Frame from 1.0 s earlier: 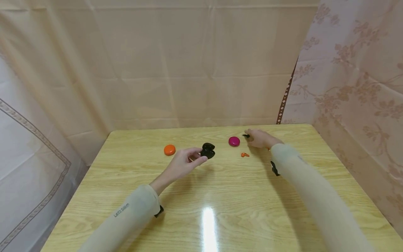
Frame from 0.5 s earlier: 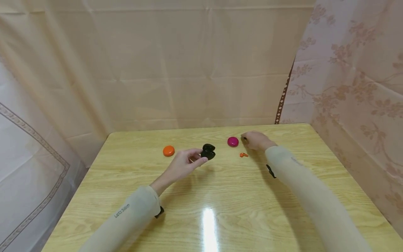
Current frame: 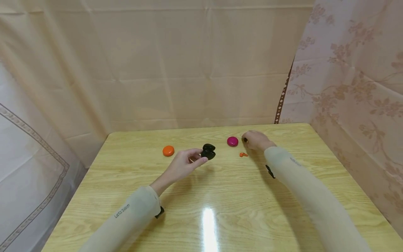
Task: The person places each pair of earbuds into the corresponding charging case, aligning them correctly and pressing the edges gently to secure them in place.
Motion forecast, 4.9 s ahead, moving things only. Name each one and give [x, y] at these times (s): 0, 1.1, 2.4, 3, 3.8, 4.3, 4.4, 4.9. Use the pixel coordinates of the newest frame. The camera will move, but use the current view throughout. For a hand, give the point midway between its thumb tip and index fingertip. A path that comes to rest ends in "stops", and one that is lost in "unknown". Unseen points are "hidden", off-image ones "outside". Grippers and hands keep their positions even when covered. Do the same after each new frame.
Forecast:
black earbud: [245, 140] [245, 141] [245, 139] [242, 137] hidden hidden hidden [225, 142]
right hand: [245, 144] [245, 143] [245, 141] [240, 140] [234, 138] [231, 139] [229, 139] [224, 139]

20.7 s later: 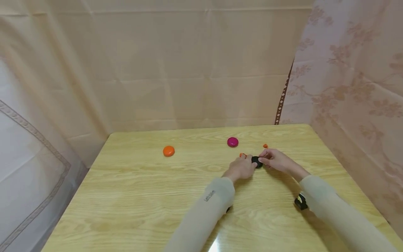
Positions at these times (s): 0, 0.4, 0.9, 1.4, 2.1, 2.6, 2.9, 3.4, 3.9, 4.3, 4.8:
left hand: [254, 160] [254, 159] [243, 154] [194, 146] [165, 148] [169, 150] [171, 151] stops
right hand: [259, 159] [260, 158] [256, 150] [228, 145] [185, 147] [178, 149] stops

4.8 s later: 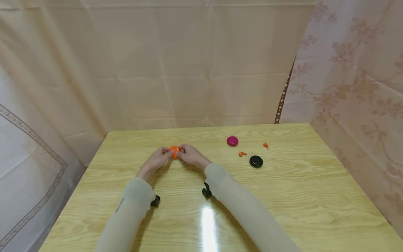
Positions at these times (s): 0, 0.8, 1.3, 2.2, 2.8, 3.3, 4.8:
orange earbud charging case: [174, 152] [187, 152] [205, 149] [213, 150] [213, 150] [212, 150] [209, 151]
left hand: [173, 152] [187, 153] [203, 150] [216, 157] [214, 156] [214, 155] [211, 155]
right hand: [177, 152] [190, 151] [208, 148] [215, 148] [214, 149] [214, 150] [211, 150]

